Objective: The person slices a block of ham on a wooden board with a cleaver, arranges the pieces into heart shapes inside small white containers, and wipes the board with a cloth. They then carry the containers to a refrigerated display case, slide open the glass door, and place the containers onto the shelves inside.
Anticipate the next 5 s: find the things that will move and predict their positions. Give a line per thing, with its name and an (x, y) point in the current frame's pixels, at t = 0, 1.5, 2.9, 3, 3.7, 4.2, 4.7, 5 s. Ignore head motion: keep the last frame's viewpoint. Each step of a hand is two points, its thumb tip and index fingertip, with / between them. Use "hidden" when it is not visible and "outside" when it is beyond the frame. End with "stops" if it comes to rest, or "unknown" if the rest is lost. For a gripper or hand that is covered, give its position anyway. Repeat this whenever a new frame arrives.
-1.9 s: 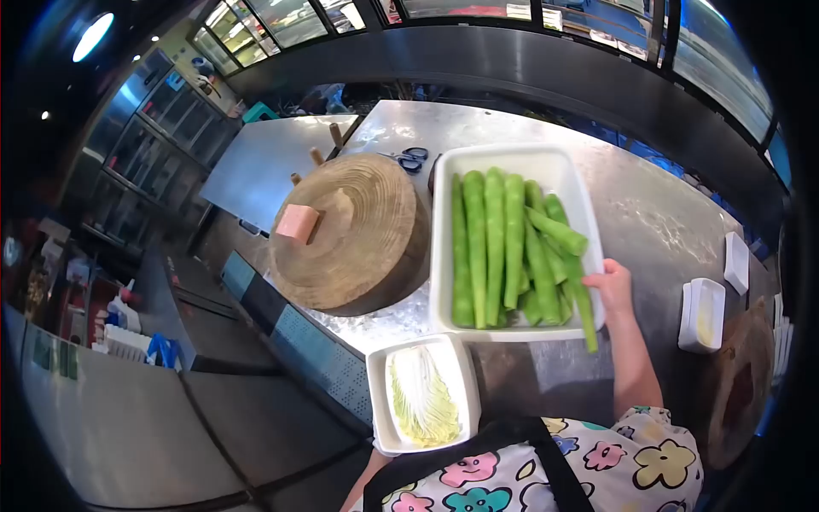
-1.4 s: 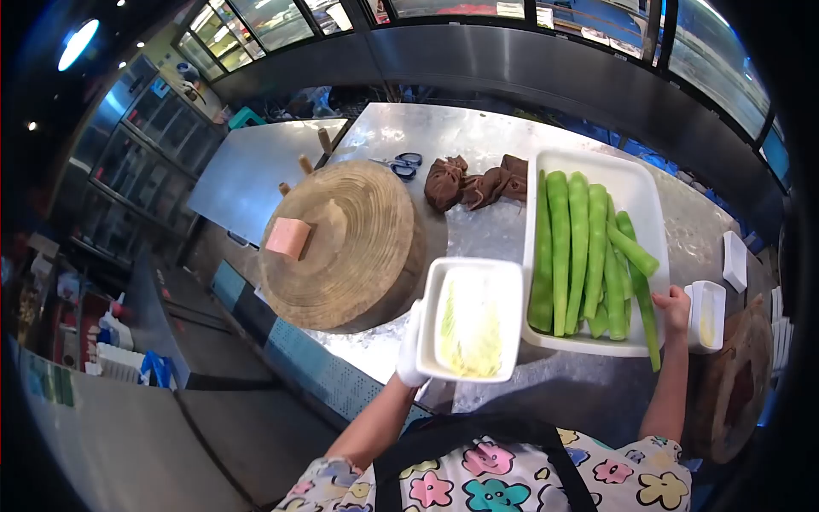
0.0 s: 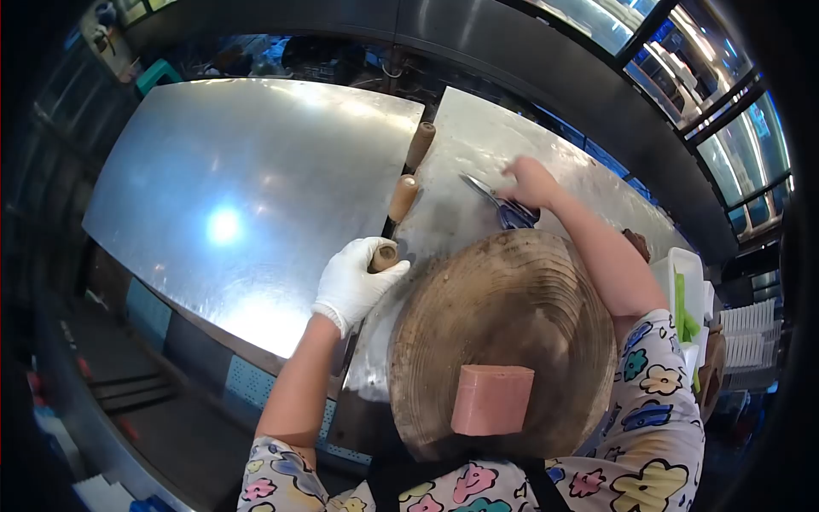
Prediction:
cleaver with wooden handle: (383, 260) (673, 364) (612, 426) (606, 431) (597, 428) (567, 417) (553, 401) (600, 372)
pink ham block: (491, 399) (491, 399) (491, 399) (491, 399) (491, 399) (491, 399) (536, 396) (555, 409)
left hand: (404, 269)/(387, 243) (631, 475)/(658, 410) (548, 462)/(515, 388) (539, 489)/(518, 389) (585, 453)/(588, 366) (527, 384)/(532, 359) (556, 418)/(539, 403) (581, 429)/(563, 413)
right hand: (497, 193)/(502, 175) (702, 390)/(690, 398) (636, 449)/(640, 439) (636, 449)/(641, 439) (628, 441)/(637, 431) (598, 431)/(601, 419) (594, 412)/(595, 401) (614, 408)/(613, 404)

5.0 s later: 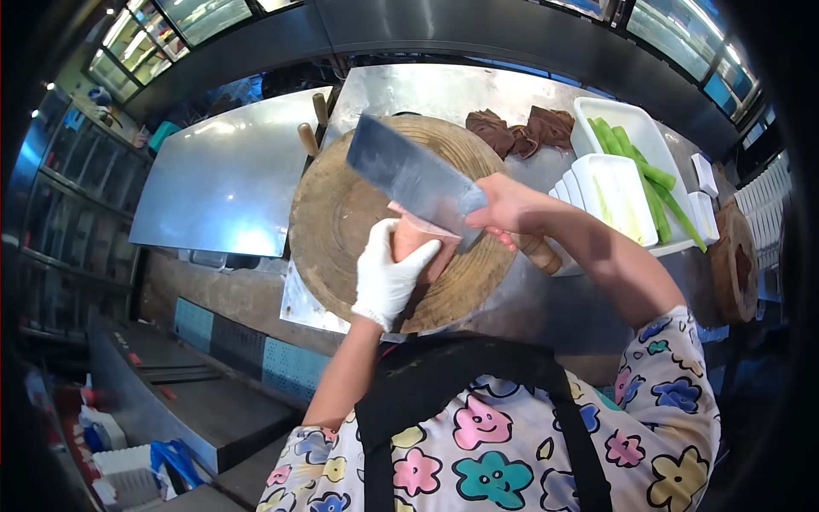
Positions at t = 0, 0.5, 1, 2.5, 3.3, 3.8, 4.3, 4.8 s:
cleaver with wooden handle: (416, 179) (384, 210) (378, 215) (359, 214) (354, 212) (352, 232) (353, 228) (340, 236)
pink ham block: (422, 246) (403, 265) (402, 263) (394, 269) (395, 271) stops
left hand: (430, 246)/(399, 229) (386, 251)/(372, 253) (388, 251)/(374, 256) (387, 258)/(372, 258) (385, 263)/(371, 259) (384, 266)/(370, 262) (383, 273)/(367, 270) (385, 275)/(367, 276)
right hand: (471, 222)/(472, 220) (463, 256)/(473, 243) (452, 253)/(460, 239) (437, 255)/(447, 242) (433, 251)/(437, 240) (427, 268)/(432, 250) (433, 264)/(443, 249) (416, 268)/(408, 242)

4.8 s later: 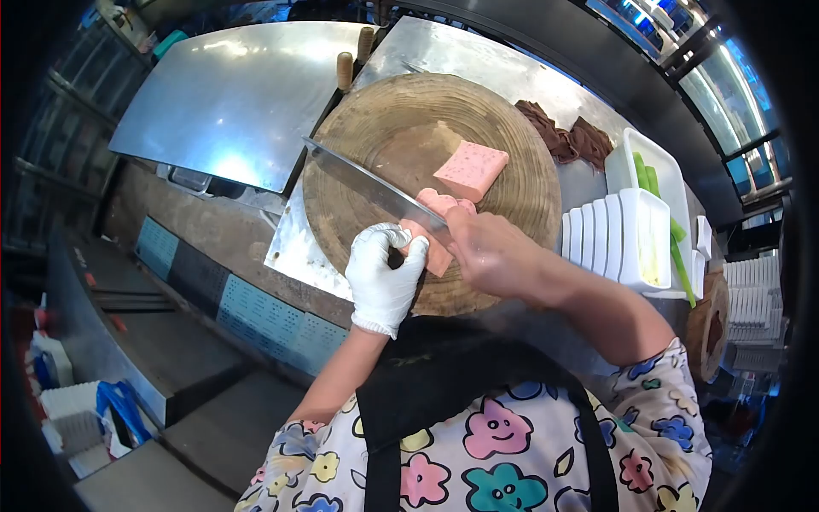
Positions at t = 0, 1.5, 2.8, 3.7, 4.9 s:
cleaver with wooden handle: (381, 188) (397, 203) (385, 210) (389, 214) (573, 122)
pink ham block: (429, 250) (428, 253) (431, 256) (428, 258) (451, 226)
pink ham half block: (471, 169) (471, 169) (471, 169) (471, 169) (485, 153)
left hand: (420, 246)/(402, 243) (412, 248)/(393, 254) (412, 244)/(398, 253) (410, 251)/(401, 253) (494, 173)/(473, 156)
right hand: (466, 249)/(459, 217) (483, 267)/(496, 252) (473, 266)/(476, 250) (477, 276)/(487, 257) (603, 229)/(605, 221)

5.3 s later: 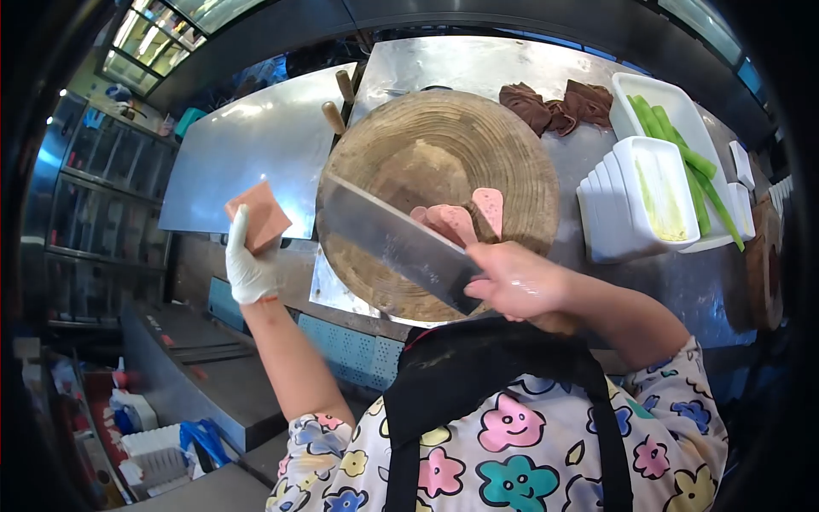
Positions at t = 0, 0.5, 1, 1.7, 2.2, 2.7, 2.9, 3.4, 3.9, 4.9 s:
cleaver with wooden handle: (403, 243) (428, 182) (400, 203) (387, 202) (376, 207) (383, 214) (364, 215) (375, 217) (374, 214) (377, 226)
pink ham block: (448, 224) (485, 173) (473, 183) stops
pink ham half block: (258, 215) (423, 247) (424, 253) (418, 254) (420, 257) (415, 259) (414, 261) (417, 262) (411, 264) (412, 268)
left hand: (245, 210)/(249, 197) (432, 255)/(409, 217) (413, 236)/(400, 245) (414, 241)/(400, 247) (414, 244)/(399, 248) (409, 252)/(394, 252) (410, 252)/(395, 253) (410, 252)/(396, 251) (405, 261)/(391, 259) (403, 263)/(390, 265)
right hand: (474, 289)/(480, 280) (496, 223)/(493, 198) (486, 248)/(489, 230) (476, 249)/(482, 228) (455, 243)/(458, 224) (469, 250)/(474, 232) (440, 248)/(446, 232) (459, 253)/(468, 236) (460, 250)/(470, 233) (462, 265)/(470, 245)

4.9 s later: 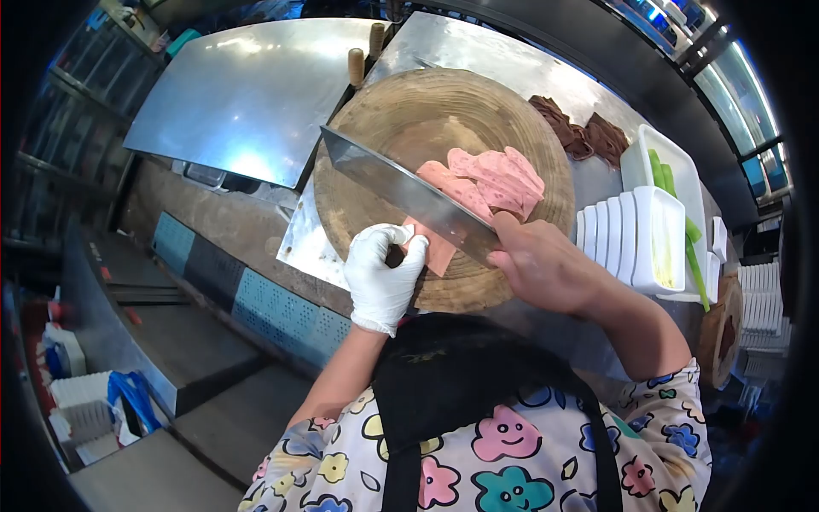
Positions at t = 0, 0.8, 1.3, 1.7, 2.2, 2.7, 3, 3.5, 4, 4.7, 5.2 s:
cleaver with wooden handle: (409, 192) (405, 198) (394, 194) (400, 201) (380, 201) (401, 206) (384, 208) (506, 159) (542, 186) (481, 61) (399, 38)
pink ham half block: (433, 248) (433, 251) (431, 252) (430, 250) (433, 253) (430, 253) (435, 259) (457, 221) stops
left hand: (417, 240)/(404, 239) (418, 241)/(402, 243) (416, 241)/(402, 243) (415, 245)/(400, 245) (417, 242)/(400, 245) (413, 245)/(402, 249) (415, 245)/(401, 249) (414, 180)/(431, 167) (467, 130)/(485, 114) (413, 69)/(383, 37) (341, 138)/(330, 119)
right hand: (497, 258)/(508, 241) (496, 262)/(503, 243) (482, 255)/(493, 240) (494, 266)/(498, 245) (478, 260)/(475, 244) (490, 275)/(498, 253) (477, 272)/(473, 252) (547, 250)/(539, 235) (564, 267)/(560, 260) (538, 148)/(522, 132) (445, 37)/(446, 39)

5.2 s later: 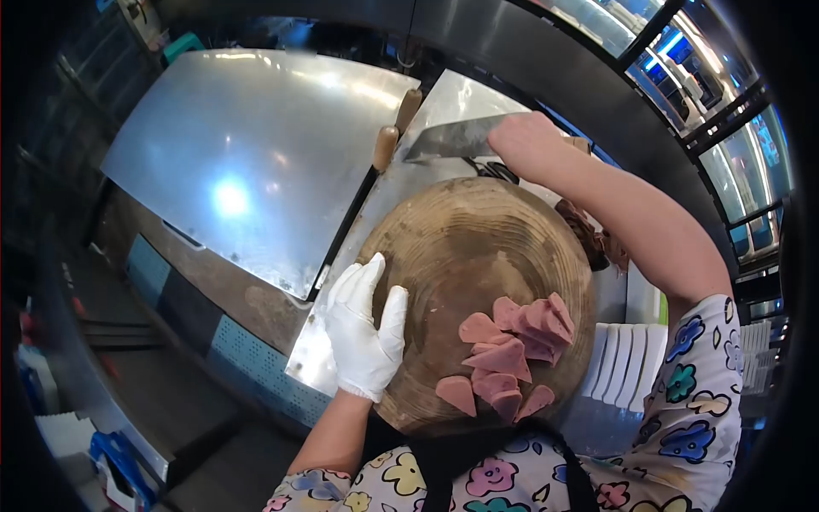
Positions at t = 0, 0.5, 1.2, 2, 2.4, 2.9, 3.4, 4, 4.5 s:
small white container with cabbage leaf: (662, 367) (662, 367) (662, 367) (662, 367) (662, 367) (662, 367) (662, 367) (666, 374) (655, 420)
cleaver with wooden handle: (458, 138) (415, 172) (354, 222) stops
teardrop ham slice: (456, 393) (456, 393) (464, 389) (684, 385) (662, 356) (662, 356) (662, 356) (662, 356) (665, 414)
teardrop ham slice: (536, 401) (536, 401) (536, 401) (536, 401) (531, 401) (525, 402) (621, 418) (658, 377) (658, 432)
left hand: (391, 291)/(377, 262) (370, 295)/(362, 270) (478, 393)/(458, 377) (664, 379)/(671, 355) (676, 352)/(684, 332) (525, 384)/(485, 381) (608, 417)/(612, 394) (650, 377)/(654, 356) (496, 370)/(453, 345)
right hand: (512, 150)/(512, 152) (404, 181)/(398, 173) (409, 251)/(403, 245) (683, 383)/(681, 378) (675, 350)/(676, 344) (529, 401)/(546, 384) (638, 409)/(638, 395) (669, 379)/(668, 378) (662, 445)/(658, 432)

